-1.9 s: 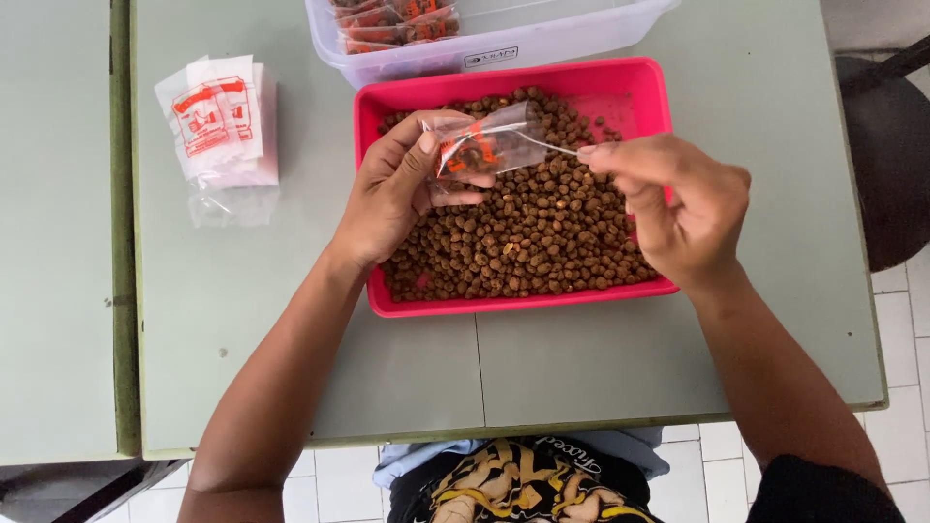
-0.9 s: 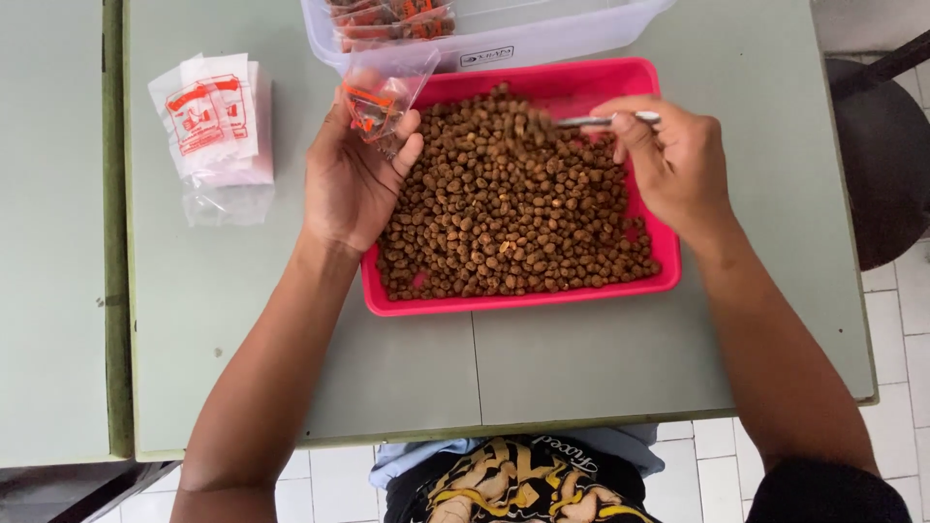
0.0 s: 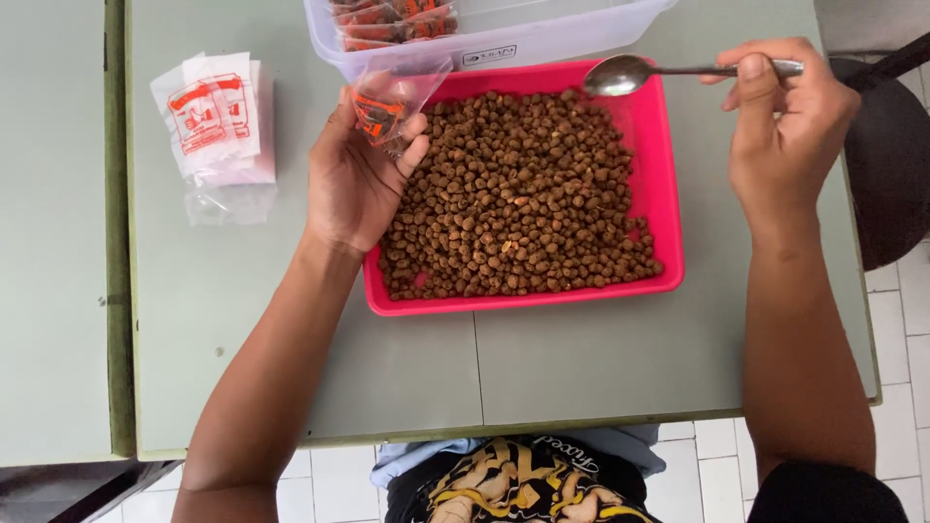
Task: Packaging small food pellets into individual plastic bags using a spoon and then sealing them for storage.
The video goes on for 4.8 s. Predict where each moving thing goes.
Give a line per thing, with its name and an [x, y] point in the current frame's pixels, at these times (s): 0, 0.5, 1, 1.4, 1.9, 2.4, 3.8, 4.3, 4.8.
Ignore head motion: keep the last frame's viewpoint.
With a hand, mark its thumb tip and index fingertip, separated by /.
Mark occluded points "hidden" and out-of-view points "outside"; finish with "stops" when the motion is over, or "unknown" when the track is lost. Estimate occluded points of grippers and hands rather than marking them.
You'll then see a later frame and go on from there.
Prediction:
small clear plastic bag with orange print: [391, 102] [392, 100] [407, 102] [420, 103] [435, 119] [443, 133] [411, 93] [406, 96] [408, 101]
metal spoon: [692, 71] [681, 93] [696, 87] [706, 69] [577, 38] [513, 103] [678, 72] [619, 121] [603, 158]
left hand: [347, 92]/[389, 78] [348, 94]/[387, 79] [352, 93]/[395, 94] [359, 96]/[399, 75] [370, 106]/[426, 78] [379, 114]/[433, 90] [381, 102]/[393, 92] [379, 104]/[391, 99] [383, 107]/[394, 103]
right hand: [754, 49]/[723, 63] [728, 54]/[707, 78] [765, 48]/[745, 67] [797, 25]/[783, 36] outside [558, 89]/[536, 77] [727, 47]/[706, 59] [654, 94]/[630, 109] [626, 120]/[611, 148]

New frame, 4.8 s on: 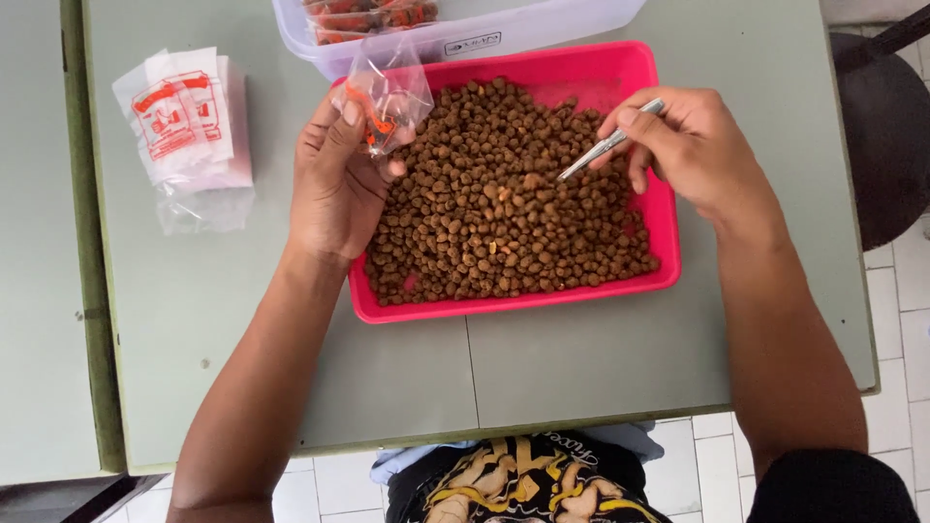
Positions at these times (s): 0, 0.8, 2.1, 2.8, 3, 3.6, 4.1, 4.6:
small clear plastic bag with orange print: [385, 99] [384, 100] [385, 96] [463, 151] [470, 153] [467, 151] [430, 119] [411, 110]
metal spoon: [596, 151] [639, 113] [642, 110] [665, 99] [605, 126] [559, 130] [664, 78] [699, 44]
left hand: [358, 106]/[370, 101] [360, 107]/[371, 104] [358, 108]/[373, 88] [461, 192]/[455, 120] [462, 195]/[460, 123] [461, 198]/[462, 124] [441, 166]/[424, 123] [434, 161]/[407, 146]
right hand: [619, 111]/[604, 141] [690, 61]/[676, 89] [699, 54]/[685, 82] [759, 49]/[738, 73] [681, 104]/[658, 115] [650, 153]/[621, 141] [776, 85]/[746, 80] [765, 16]/[732, 31]

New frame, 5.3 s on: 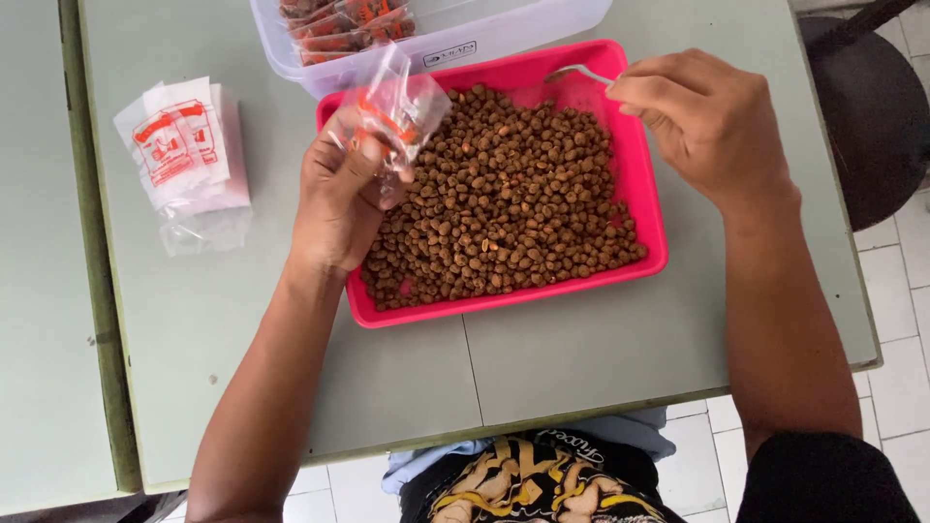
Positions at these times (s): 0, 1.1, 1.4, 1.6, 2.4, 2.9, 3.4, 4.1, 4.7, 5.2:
small clear plastic bag with orange print: [392, 110] [381, 119] [371, 115] [370, 111] [369, 110] [371, 110] [369, 109] [369, 108] [367, 109] [371, 117]
metal spoon: [613, 83] [652, 91] [666, 125] [649, 150] [644, 165] [612, 165] [598, 154] [653, 155] [635, 154] [636, 163]
left hand: [376, 139]/[379, 143] [334, 121]/[380, 97] [328, 122]/[372, 100] [326, 120]/[372, 101] [321, 117]/[370, 96] [324, 116]/[366, 103] [321, 117]/[368, 102] [321, 114]/[366, 101] [321, 114]/[370, 106] [320, 118]/[371, 121]
right hand: [639, 80]/[613, 95] [676, 70]/[670, 89] [684, 57]/[671, 103] [649, 93]/[653, 141] [628, 122]/[668, 153] [620, 124]/[600, 127] [600, 101]/[583, 97] [640, 127]/[653, 161] [627, 132]/[627, 166] [620, 158]/[622, 176]

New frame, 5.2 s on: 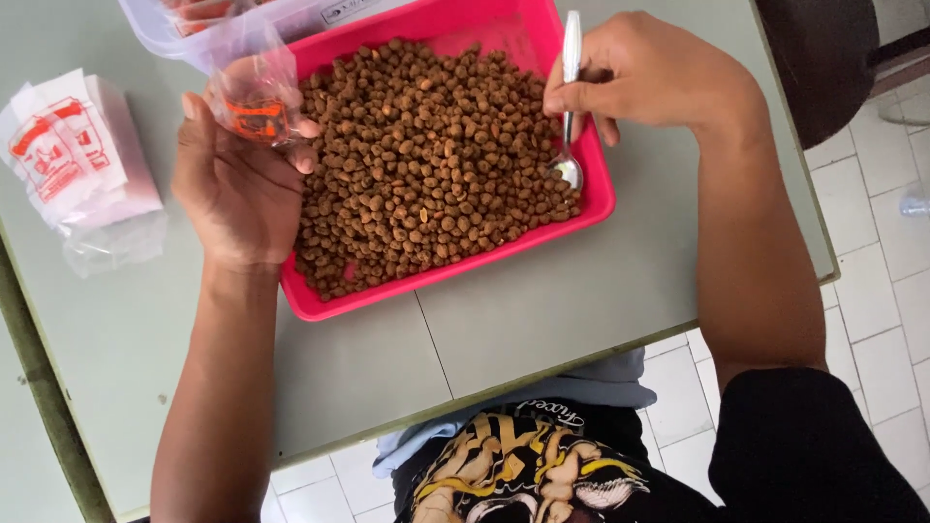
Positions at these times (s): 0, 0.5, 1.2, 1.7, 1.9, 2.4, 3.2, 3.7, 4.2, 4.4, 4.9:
small clear plastic bag with orange print: [257, 90] [249, 90] [249, 89] [250, 83] [250, 80] [254, 88] [287, 77] [342, 115] [345, 123] [348, 123] [327, 112]
metal spoon: [568, 105] [551, 101] outside [546, 8] [528, 23] [546, 1] [532, 11] [533, 31] [465, 137] [457, 96] [509, 46]
left hand: [193, 99]/[260, 95] [186, 101]/[251, 73] [187, 98]/[250, 80] [185, 96]/[253, 73] [188, 97]/[253, 73] [195, 105]/[255, 78] [290, 123]/[269, 68] [354, 159]/[328, 107] [364, 174]/[334, 109] [361, 168]/[339, 111] [344, 157]/[314, 101]
right hand: [551, 101]/[556, 121] [539, 76]/[560, 55] outside outside [537, 0]/[527, 13] outside outside [569, 7]/[597, 6] [479, 157]/[500, 153] [523, 109]/[534, 136] [535, 41]/[577, 36]

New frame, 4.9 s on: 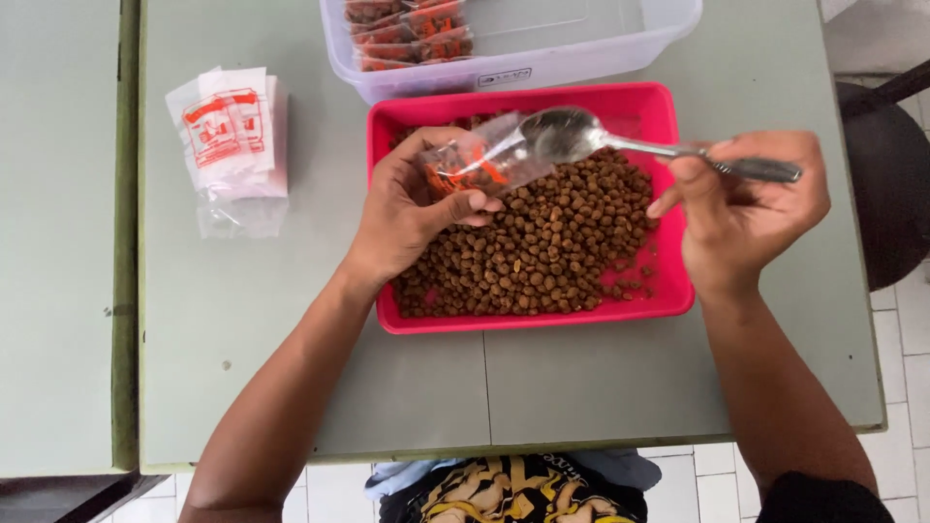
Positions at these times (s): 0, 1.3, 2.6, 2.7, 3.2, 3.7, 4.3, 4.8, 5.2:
small clear plastic bag with orange print: [484, 160] [471, 185] [437, 128] [441, 128] [396, 109] stops
metal spoon: [658, 150] [571, 217] [688, 108] [672, 112] [592, 169] [625, 167] [592, 245] [609, 183] [645, 147]
left hand: [486, 200]/[474, 148] [479, 185]/[486, 181] [413, 133]/[420, 132] [413, 138]/[424, 134] [357, 125]/[389, 121] [363, 124]/[392, 115] stops
right hand: [686, 154]/[720, 157] [586, 228]/[596, 235] [730, 94]/[713, 99] [706, 94]/[698, 94] [616, 166]/[598, 162] [671, 149]/[643, 159] [616, 232]/[597, 238] [643, 161]/[618, 176] [682, 127]/[656, 137]

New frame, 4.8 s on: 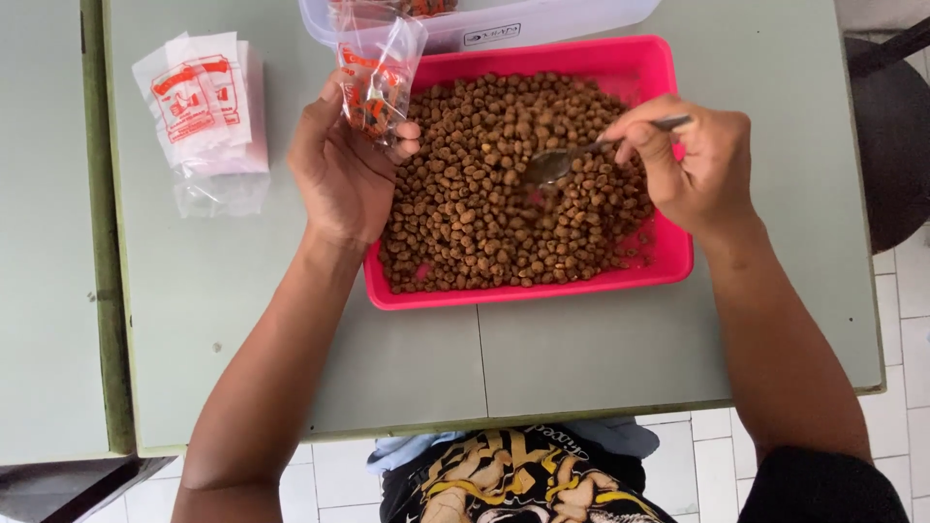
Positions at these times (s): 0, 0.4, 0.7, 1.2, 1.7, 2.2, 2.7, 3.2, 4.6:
small clear plastic bag with orange print: [379, 77] [378, 76] [381, 78] [382, 79] [388, 80] [420, 76] [430, 81] [450, 98] outside
metal spoon: [603, 145] [640, 105] [615, 133] [649, 134] [628, 130] [650, 108] [645, 107] outside [599, 174]
left hand: [337, 90]/[373, 73] [336, 91]/[372, 76] [335, 93]/[376, 74] [336, 93]/[375, 68] [349, 91]/[375, 73] [413, 135]/[403, 74] [428, 137]/[414, 87] [445, 154]/[432, 91] outside
right hand: [637, 119]/[612, 138] [679, 81]/[652, 94] [649, 94]/[626, 107] [686, 100]/[661, 116] [649, 86]/[637, 113] [700, 54]/[677, 85] [708, 57]/[685, 84] outside outside

